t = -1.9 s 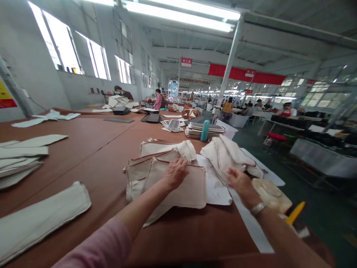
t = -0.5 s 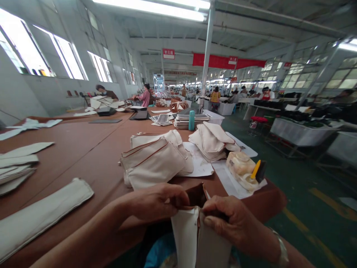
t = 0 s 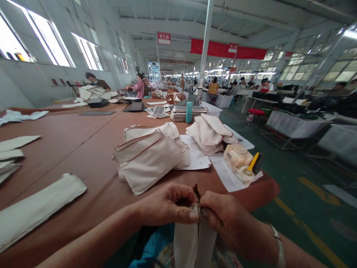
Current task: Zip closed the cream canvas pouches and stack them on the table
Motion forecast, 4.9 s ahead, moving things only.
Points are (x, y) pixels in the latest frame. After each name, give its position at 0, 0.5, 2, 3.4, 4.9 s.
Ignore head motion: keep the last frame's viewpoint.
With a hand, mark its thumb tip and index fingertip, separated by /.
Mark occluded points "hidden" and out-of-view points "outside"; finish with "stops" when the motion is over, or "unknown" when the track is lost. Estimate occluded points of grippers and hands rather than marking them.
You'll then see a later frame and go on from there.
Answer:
cream canvas pouch with brown trim: (194, 240) (197, 238) (191, 239) (195, 247) (191, 253)
left hand: (200, 222)/(197, 216) (192, 221)/(197, 222) (196, 200)/(190, 218) (196, 225)/(195, 213) (198, 219)/(183, 227)
right hand: (204, 213)/(203, 218) (204, 204)/(207, 214) (201, 216)/(201, 221) (199, 212)/(205, 225) (193, 222)/(202, 229)

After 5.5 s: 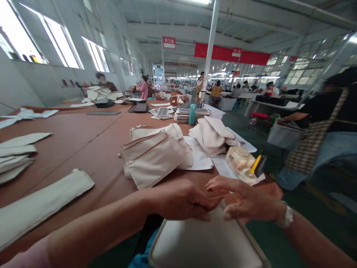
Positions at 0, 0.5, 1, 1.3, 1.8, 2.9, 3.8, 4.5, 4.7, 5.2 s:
cream canvas pouch with brown trim: (205, 242) (197, 232) (184, 234) (194, 228) (200, 227) (199, 232) (201, 236) (205, 239) stops
left hand: (208, 226)/(197, 222) (179, 228)/(186, 215) (193, 227)/(193, 217) (194, 206)/(195, 210) (200, 200)/(199, 209) (198, 202)/(195, 211) (205, 206)/(192, 211) (196, 211)/(197, 216) (196, 210)/(197, 216) (200, 210)/(199, 215)
right hand: (223, 222)/(215, 205) (218, 211)/(219, 209) (197, 208)/(200, 216) (200, 196)/(202, 208) (197, 202)/(202, 205) (202, 206)/(204, 208) (204, 207)/(207, 211) (204, 210)/(209, 214) stops

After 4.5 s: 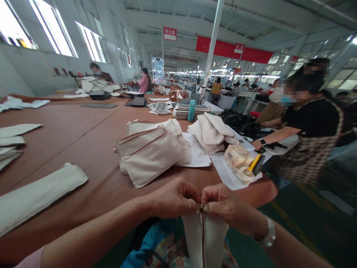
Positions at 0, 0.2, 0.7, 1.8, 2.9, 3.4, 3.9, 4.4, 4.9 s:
cream canvas pouch with brown trim: (204, 240) (204, 242) (204, 241) (199, 245) (204, 225) (205, 231) (205, 238) (203, 240) (201, 201)
left hand: (195, 210)/(196, 215) (195, 209)/(196, 215) (199, 209)/(198, 214) (207, 206)/(201, 221) (205, 207)/(197, 212) (294, 212)/(284, 193) (206, 204)/(205, 211) (207, 207)/(192, 216) (176, 181)/(181, 174)
right hand: (203, 209)/(208, 213) (204, 210)/(208, 214) (205, 209)/(207, 212) (212, 219)/(206, 226) (215, 209)/(215, 213) unknown

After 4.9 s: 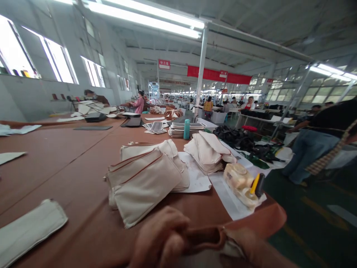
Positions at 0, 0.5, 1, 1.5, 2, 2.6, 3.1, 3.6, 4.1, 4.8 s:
cream canvas pouch with brown trim: (206, 253) (209, 137) (211, 146) stops
cream canvas pouch with brown trim: (145, 186) (148, 189) (150, 190) outside outside outside outside outside outside outside
left hand: (175, 228)/(181, 216) (155, 168)/(152, 164) (159, 188)/(158, 190) (174, 246)/(167, 254) outside/(170, 248) outside outside outside outside outside
right hand: (217, 244)/(203, 233) (212, 145)/(217, 142) (203, 162)/(201, 158) outside/(170, 244) (196, 265)/(194, 266) (193, 265)/outside (192, 263)/outside outside outside outside

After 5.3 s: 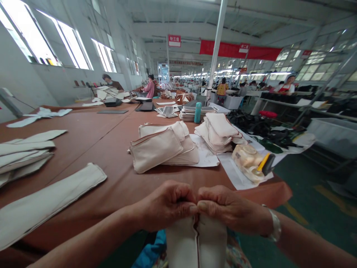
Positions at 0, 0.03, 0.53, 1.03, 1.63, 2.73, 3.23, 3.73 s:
cream canvas pouch with brown trim: (196, 241) (196, 241) (197, 242) (185, 248) (182, 241) (200, 228) (202, 236) (207, 234)
left hand: (199, 210)/(193, 217) (198, 207)/(192, 215) (198, 216)/(185, 223) (207, 221)/(195, 220) (195, 236)/(197, 217) (199, 201)/(192, 205) (206, 201)/(198, 210) (208, 206)/(198, 216)
right hand: (202, 207)/(207, 221) (200, 206)/(207, 220) (206, 214)/(211, 224) (207, 230)/(208, 221) (208, 220)/(198, 212) (199, 197)/(201, 199) (213, 215)/(210, 222) (215, 200)/(223, 219)

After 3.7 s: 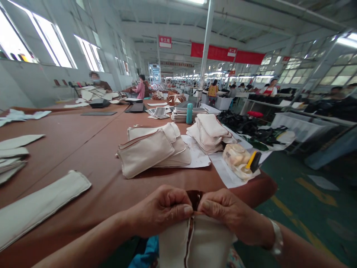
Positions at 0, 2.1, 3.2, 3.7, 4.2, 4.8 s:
cream canvas pouch with brown trim: (212, 125) (181, 146) (205, 126) stops
cream canvas pouch with brown trim: (146, 153) hidden hidden hidden (175, 170) (198, 198)
left hand: (194, 211)/(185, 221) (124, 144)/(123, 142) unknown
right hand: (202, 203)/(210, 222) (202, 117)/(201, 123) (188, 147)/(183, 148) unknown

